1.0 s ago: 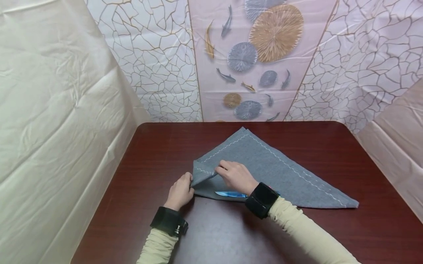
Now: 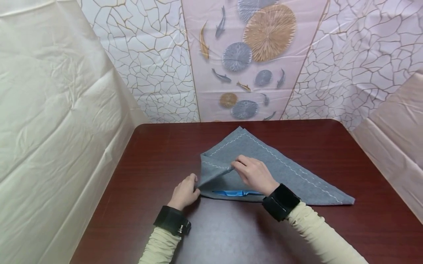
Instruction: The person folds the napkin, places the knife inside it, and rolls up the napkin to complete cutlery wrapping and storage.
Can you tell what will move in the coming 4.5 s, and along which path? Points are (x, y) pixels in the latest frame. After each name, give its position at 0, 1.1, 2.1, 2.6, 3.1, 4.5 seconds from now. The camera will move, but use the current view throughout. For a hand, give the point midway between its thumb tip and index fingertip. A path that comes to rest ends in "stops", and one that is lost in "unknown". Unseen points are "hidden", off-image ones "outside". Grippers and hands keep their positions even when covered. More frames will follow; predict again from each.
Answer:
left hand: (202, 185) (212, 186) (220, 187) (221, 193) (221, 196) (229, 202)
right hand: (236, 167) (262, 164) (283, 185) (290, 198) (289, 201) (335, 198)

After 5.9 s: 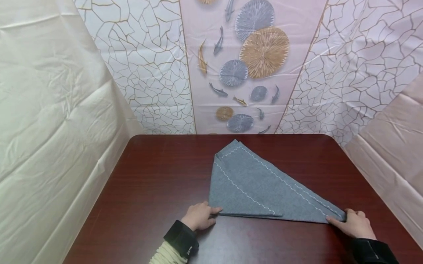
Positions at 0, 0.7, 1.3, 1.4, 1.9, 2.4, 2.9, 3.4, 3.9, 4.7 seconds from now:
grey cloth napkin with white stitching: (256, 186) (257, 185) (257, 184) (257, 184) (253, 183) (248, 182) (243, 182) stops
right hand: (339, 214) (347, 202) (334, 186) (332, 182) (318, 173) (299, 167) (276, 169) (251, 179) (232, 192) (225, 202)

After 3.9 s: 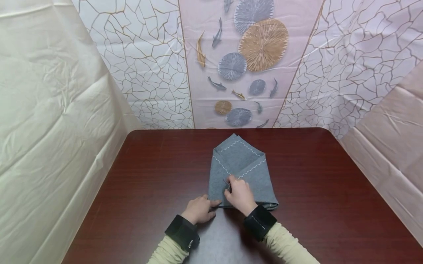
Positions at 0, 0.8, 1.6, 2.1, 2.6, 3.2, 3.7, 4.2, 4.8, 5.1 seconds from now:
left hand: (223, 207) (222, 207) (221, 205) (224, 204) (230, 203) (227, 203) (220, 197) (219, 189) stops
right hand: (232, 186) (224, 196) (236, 203) (262, 203) (265, 201) (264, 197) (265, 192) (266, 189) (266, 191) (267, 193)

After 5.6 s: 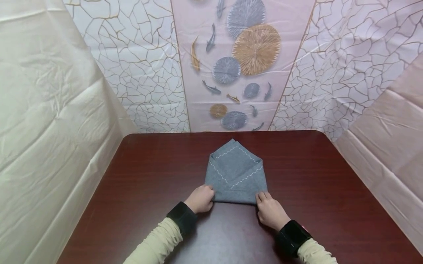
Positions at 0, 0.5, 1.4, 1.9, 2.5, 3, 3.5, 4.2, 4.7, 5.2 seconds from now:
grey cloth napkin with white stitching: (235, 174) (235, 174) (234, 178) (232, 183) (233, 182) (233, 180) (232, 180) (232, 183) (232, 186) (232, 189)
left hand: (215, 198) (216, 195) (215, 204) (212, 207) (213, 194) (211, 192) (212, 200) (207, 200) (210, 194) (209, 191)

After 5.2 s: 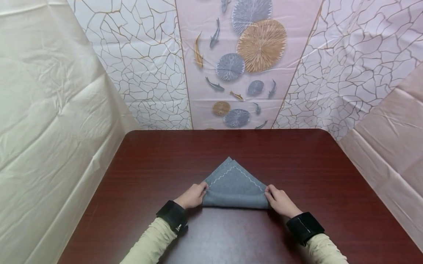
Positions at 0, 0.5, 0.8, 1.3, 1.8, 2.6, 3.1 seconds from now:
left hand: (212, 190) (211, 187) (212, 194) (210, 189) (208, 181) (222, 185) (219, 187)
right hand: (268, 192) (269, 188) (265, 193) (266, 195) (265, 184) (247, 187) (248, 189)

